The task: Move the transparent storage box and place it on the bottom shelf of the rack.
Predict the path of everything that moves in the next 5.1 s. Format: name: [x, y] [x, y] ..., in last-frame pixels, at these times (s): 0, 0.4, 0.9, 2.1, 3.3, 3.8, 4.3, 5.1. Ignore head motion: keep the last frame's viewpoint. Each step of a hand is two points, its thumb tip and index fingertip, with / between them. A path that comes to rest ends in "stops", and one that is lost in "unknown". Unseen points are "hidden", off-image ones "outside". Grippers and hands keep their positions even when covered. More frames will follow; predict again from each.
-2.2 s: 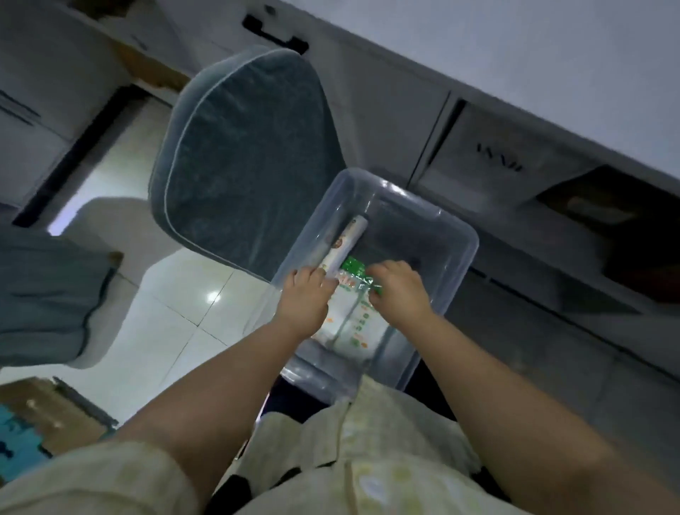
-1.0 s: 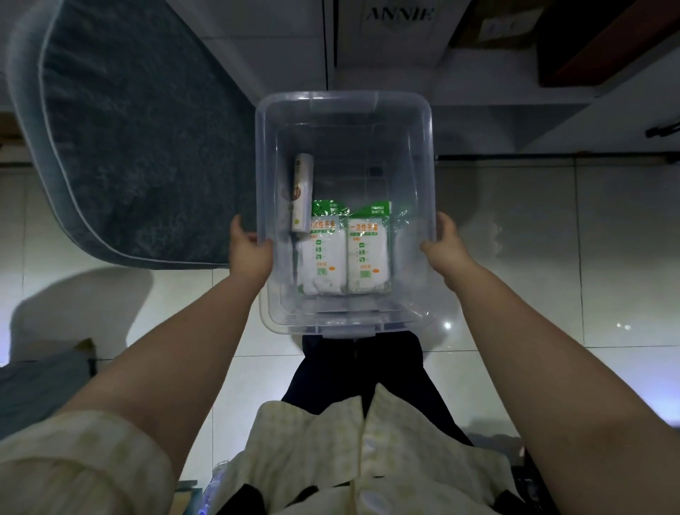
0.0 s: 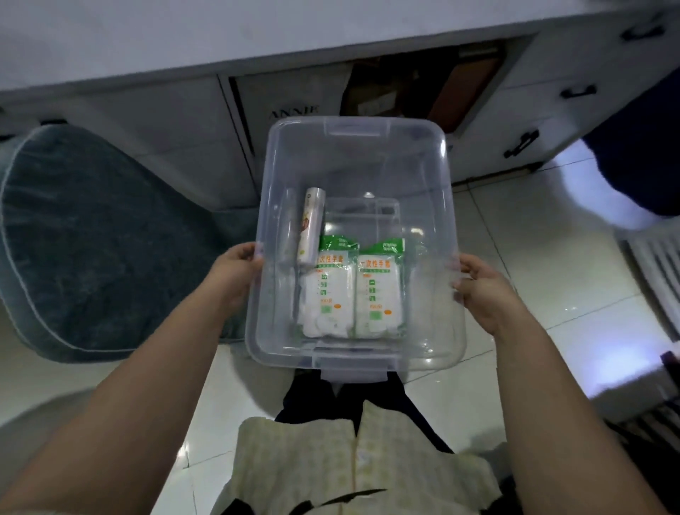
transparent storage box: [356, 246] [478, 203] [585, 252] outside outside outside outside outside
left hand: [268, 252]/[269, 247] [384, 191]/[397, 173] [549, 207]/[555, 190] outside outside outside outside outside
right hand: [453, 284]/[444, 257] [612, 298]/[626, 257] outside outside outside outside outside outside

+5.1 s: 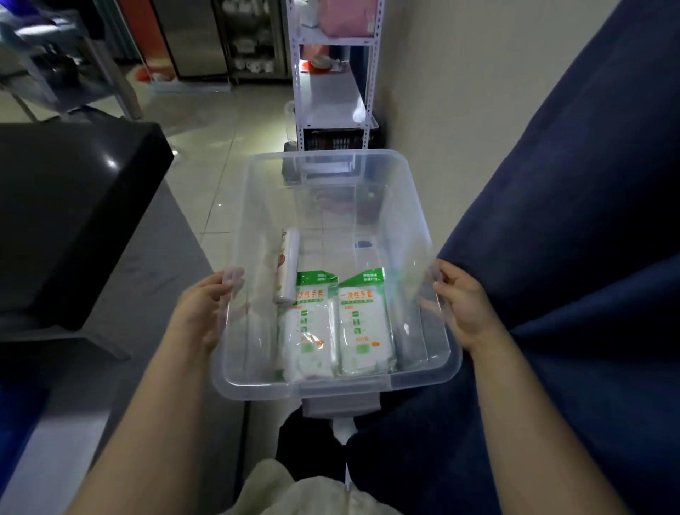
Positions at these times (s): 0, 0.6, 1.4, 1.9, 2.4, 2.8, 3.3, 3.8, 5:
transparent storage box: [334, 278] [304, 136] [258, 81] [213, 71] [194, 54] [192, 41] [195, 33] [208, 14] [232, 23]
left hand: [232, 287]/[240, 272] [238, 144]/[243, 133] [213, 96]/[213, 84] [169, 86]/[170, 76] [156, 62]/[157, 55] [158, 43]/[159, 37] [163, 33]/[165, 31] [183, 14]/[188, 11] [228, 20]/[231, 20]
right hand: [424, 285]/[415, 267] [373, 150]/[364, 133] [305, 81]/[299, 73] [253, 66]/[247, 62] [233, 57]/[229, 51] [230, 50]/[226, 43] [228, 41]/[227, 35] [228, 23]/[230, 21] [227, 31]/[233, 29]

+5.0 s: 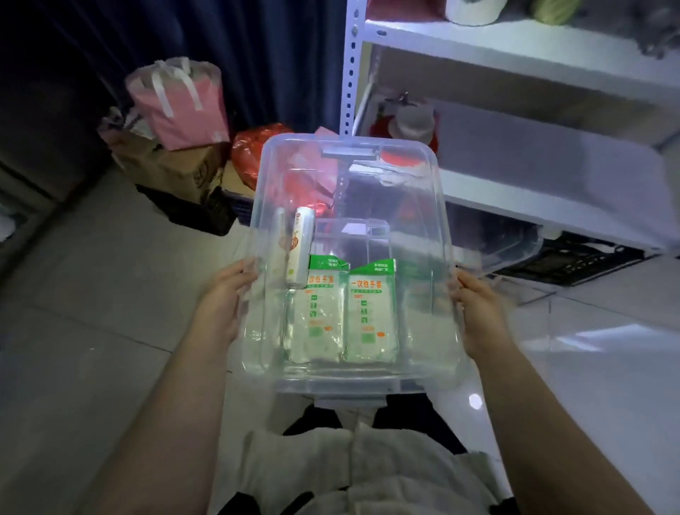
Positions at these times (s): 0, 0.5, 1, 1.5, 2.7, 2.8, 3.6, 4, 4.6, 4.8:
transparent storage box: [348, 265] [390, 281] [398, 263] [389, 246] [388, 241] [388, 239] [391, 224] stops
left hand: [260, 273]/[264, 261] [318, 278]/[317, 266] [337, 263]/[342, 255] [337, 236]/[340, 230] [333, 246]/[338, 247] [334, 257]/[340, 255] [341, 235]/[342, 230] [382, 254]/[385, 249] [497, 262]/[499, 252] [533, 259]/[523, 242]
right hand: [444, 297]/[437, 274] [467, 307]/[466, 296] [460, 284]/[458, 274] [439, 260]/[440, 260] [421, 288]/[422, 285] [421, 288]/[424, 285] [421, 255]/[426, 250] [425, 272]/[428, 267] [521, 295]/[524, 287] [535, 300]/[537, 291]

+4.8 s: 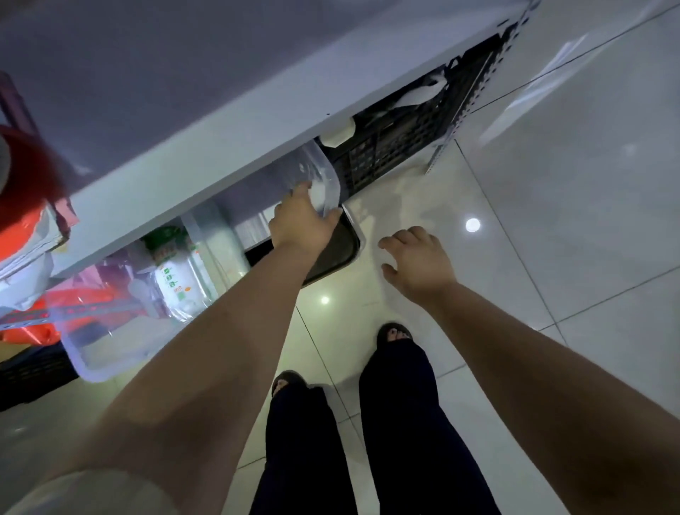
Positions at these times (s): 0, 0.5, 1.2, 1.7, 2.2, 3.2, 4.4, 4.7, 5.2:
transparent box lid: [287, 191] [302, 187] [294, 209] [295, 210] [271, 209] [284, 237] [267, 302] [258, 311] [212, 336]
left hand: [339, 208]/[311, 184] [327, 201]/[303, 191] [309, 235]/[290, 214] [314, 231]/[297, 221] [299, 240]/[302, 211] [316, 298]/[311, 255] [177, 412]/[210, 351] [182, 452]/[196, 395] [174, 467]/[147, 435]
right hand: [385, 265]/[383, 241] [399, 272]/[395, 255] [390, 286]/[384, 268] [338, 263]/[336, 259] [326, 247]/[324, 243] [342, 276]/[341, 274] [387, 364]/[378, 347] [381, 373]/[372, 349] [327, 365]/[324, 328]

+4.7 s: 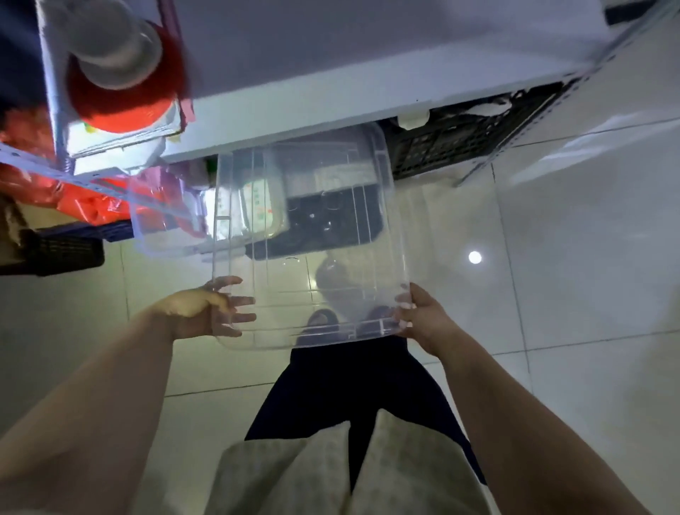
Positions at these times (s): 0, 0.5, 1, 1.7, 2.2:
transparent box lid: [308, 239] [258, 250] [198, 235] [205, 208] [208, 199]
left hand: [229, 318]/[245, 284] [209, 334]/[190, 308] [141, 298]/[124, 267] [142, 232]/[143, 228] [147, 236]/[151, 234]
right hand: [393, 311]/[391, 292] [354, 293]/[358, 266] [286, 268]/[291, 235] [271, 228]/[273, 209] [276, 214]/[274, 215]

